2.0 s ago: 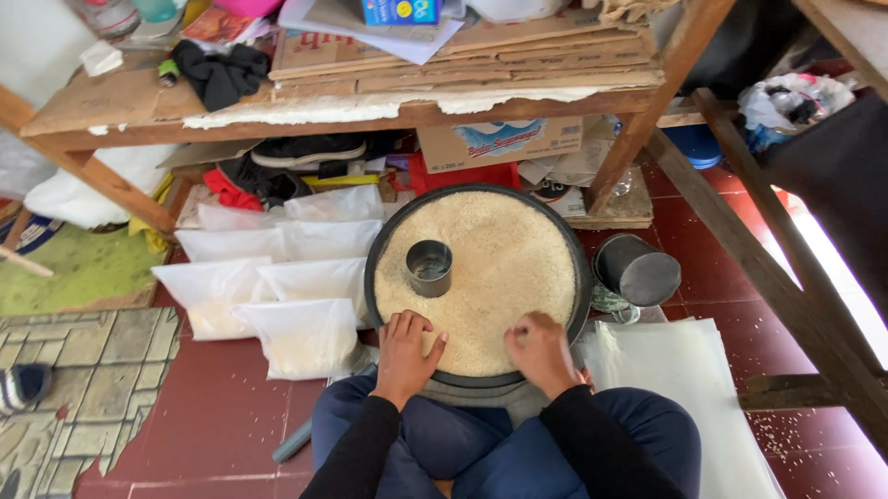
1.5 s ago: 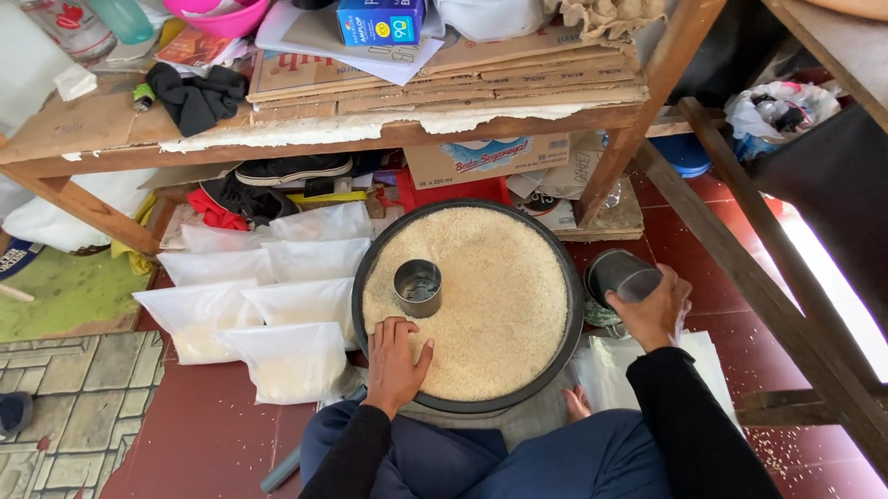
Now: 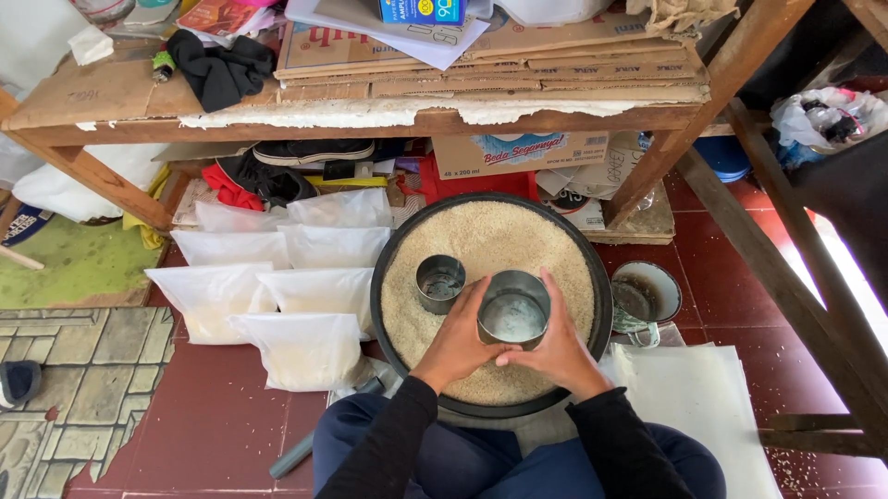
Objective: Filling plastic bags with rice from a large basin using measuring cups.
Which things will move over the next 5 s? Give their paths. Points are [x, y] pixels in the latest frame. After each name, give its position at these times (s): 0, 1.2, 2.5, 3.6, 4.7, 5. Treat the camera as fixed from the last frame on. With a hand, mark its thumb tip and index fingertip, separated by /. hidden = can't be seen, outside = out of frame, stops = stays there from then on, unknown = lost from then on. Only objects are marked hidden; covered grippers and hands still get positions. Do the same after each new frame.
large metal measuring cup: [513, 312] [488, 220] [480, 239] stops
green and white enamel mug: [642, 298] [642, 298] [642, 298] [546, 276] [514, 321] [520, 320]
left hand: [519, 343]/[486, 270] [461, 311]/[434, 284] [456, 314]/[424, 306] [454, 314]/[428, 306] [453, 316]/[413, 272] [453, 312]/[411, 270]
right hand: [492, 361]/[541, 269] [472, 243]/[494, 247] [641, 299]/[665, 320] [531, 318]/[553, 300] [505, 364]/[516, 298] [507, 334]/[534, 293]

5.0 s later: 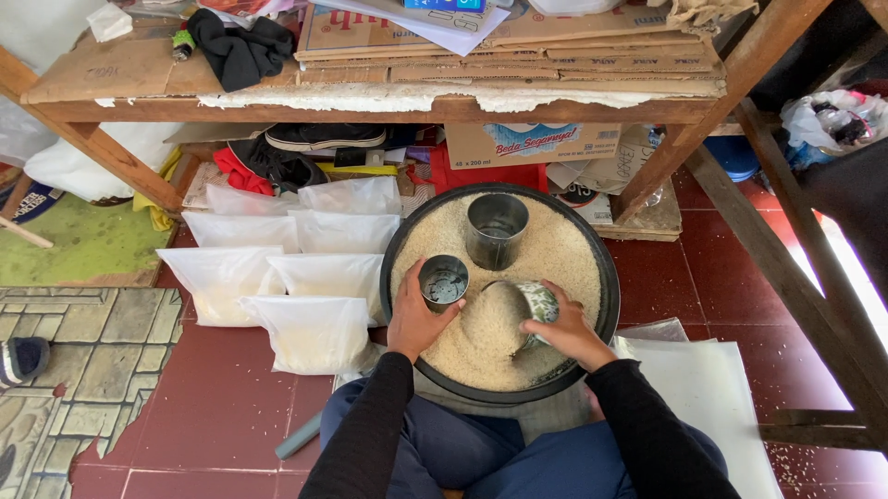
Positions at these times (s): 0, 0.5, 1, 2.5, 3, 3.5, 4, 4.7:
green and white enamel mug: [527, 309] [527, 280] [512, 236] [476, 225] [571, 224] [546, 280] [534, 301] [538, 302]
left hand: [461, 298]/[420, 256] [465, 299]/[429, 254] [465, 300]/[431, 253] [461, 304]/[428, 258] [465, 298]/[429, 256] [465, 295]/[425, 248] [465, 299]/[428, 251] [394, 273]/[402, 263]
right hand: [515, 322]/[541, 283] [525, 292]/[563, 247] [496, 278]/[534, 204] [472, 278]/[491, 210] [569, 241]/[630, 218] [560, 278]/[585, 283] [555, 295]/[574, 294] [610, 305]/[614, 319]

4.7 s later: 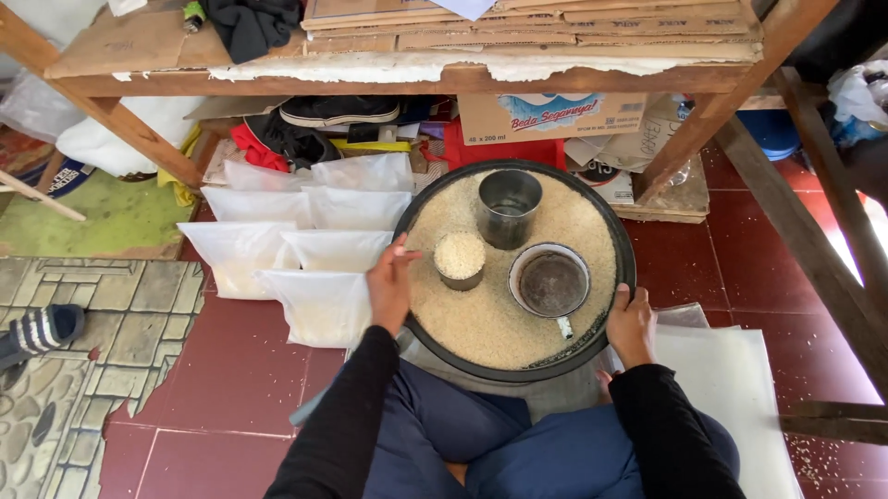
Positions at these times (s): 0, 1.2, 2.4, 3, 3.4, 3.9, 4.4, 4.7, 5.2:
gray plastic pipe: [305, 410] [357, 249] [465, 232] [473, 243] [365, 223] [334, 248] [339, 236] stops
left hand: [396, 252]/[405, 242] [355, 294]/[343, 277] [475, 277]/[451, 254] [492, 282]/[463, 264] [369, 274]/[351, 257] [339, 285]/[322, 273] [339, 268]/[329, 256] [392, 256]/[392, 238] [423, 257]/[427, 247]
right hand: [620, 286]/[625, 301] [619, 287]/[623, 301] [618, 286]/[621, 300] [617, 286]/[622, 300] [618, 288]/[619, 301] [618, 287]/[620, 303] [618, 288]/[622, 300] [606, 273]/[628, 252] [430, 284]/[493, 229]

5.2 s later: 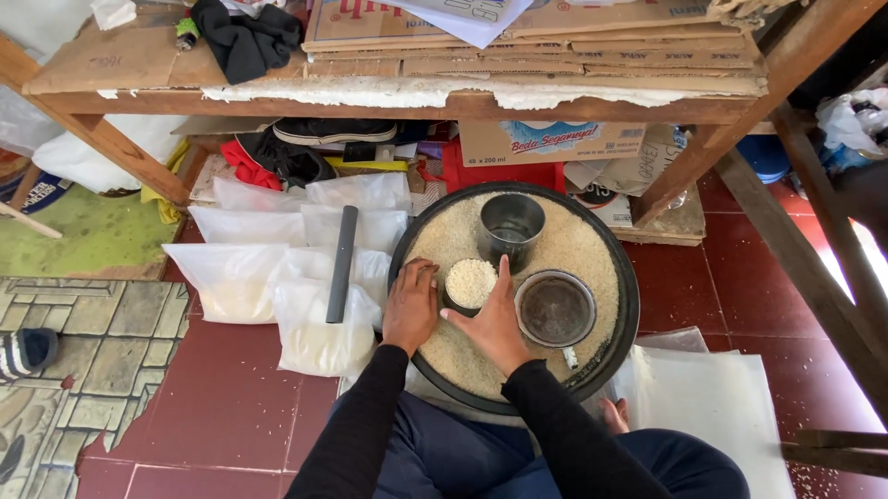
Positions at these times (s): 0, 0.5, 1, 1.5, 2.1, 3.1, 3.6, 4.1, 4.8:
small metal measuring cup: [469, 286] [469, 284] [545, 227] [540, 213] [531, 209] [560, 207] [566, 213] [559, 219] [548, 214]
right hand: [442, 312]/[506, 256] [443, 306]/[491, 256] [518, 250]/[574, 193] [515, 230]/[566, 186] [501, 232]/[552, 189] [532, 230]/[587, 182] [555, 241]/[585, 183] [562, 240]/[562, 184] [552, 230]/[533, 187]

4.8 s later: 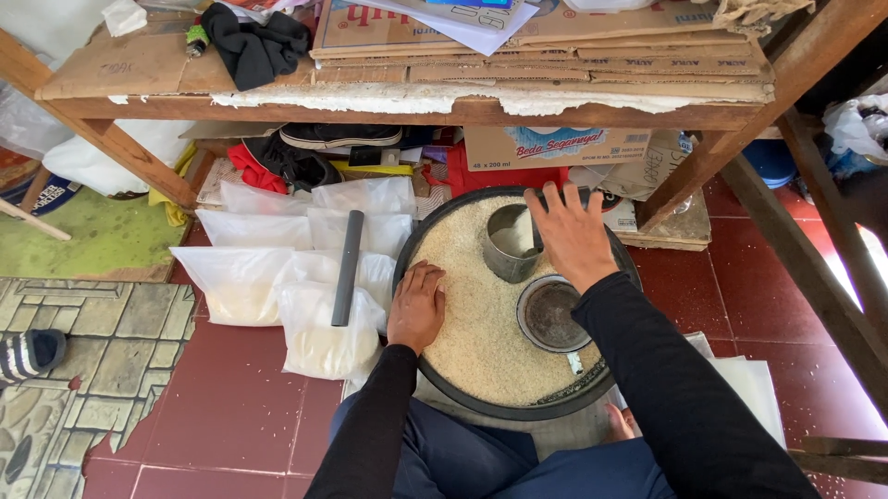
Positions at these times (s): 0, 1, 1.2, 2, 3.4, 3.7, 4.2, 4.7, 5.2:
small metal measuring cup: [549, 218] [565, 201] [564, 195] [456, 272] stops
green and white enamel mug: [554, 315] [554, 315] [554, 315] [554, 315] [549, 313] [582, 275] [538, 311] [543, 323] [549, 307]
left hand: [440, 288]/[444, 277] [439, 288]/[444, 278] [439, 287]/[444, 277] [423, 299]/[428, 255] [461, 302]/[439, 253] stops
right hand: [554, 234]/[534, 191] [567, 216]/[541, 186] [559, 213]/[531, 186] [443, 294]/[482, 245] [543, 318]/[582, 272] [557, 308]/[582, 257] [521, 347]/[534, 293] [527, 323]/[538, 294] [543, 303]/[571, 274]

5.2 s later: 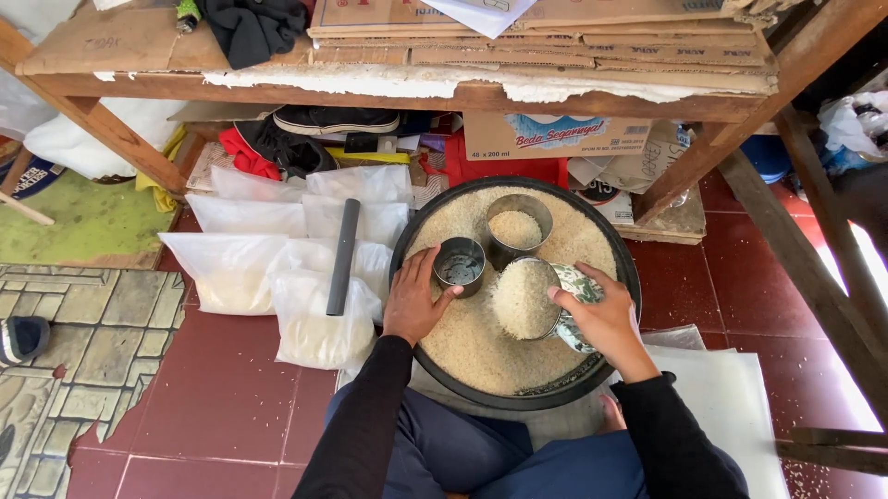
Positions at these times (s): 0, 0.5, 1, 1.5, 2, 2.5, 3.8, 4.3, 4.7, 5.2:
green and white enamel mug: [548, 298] [550, 252] [531, 221] [519, 210] [504, 201] [498, 210] [483, 212] [556, 220] [549, 297] [552, 286]
right hand: [543, 294]/[571, 265] [537, 250]/[592, 206] [503, 239]/[559, 182] [483, 242]/[541, 177] [466, 241]/[519, 176] [462, 255]/[512, 187] [463, 263]/[494, 190] [526, 255]/[590, 191] [518, 317]/[569, 272] [536, 288]/[597, 242]

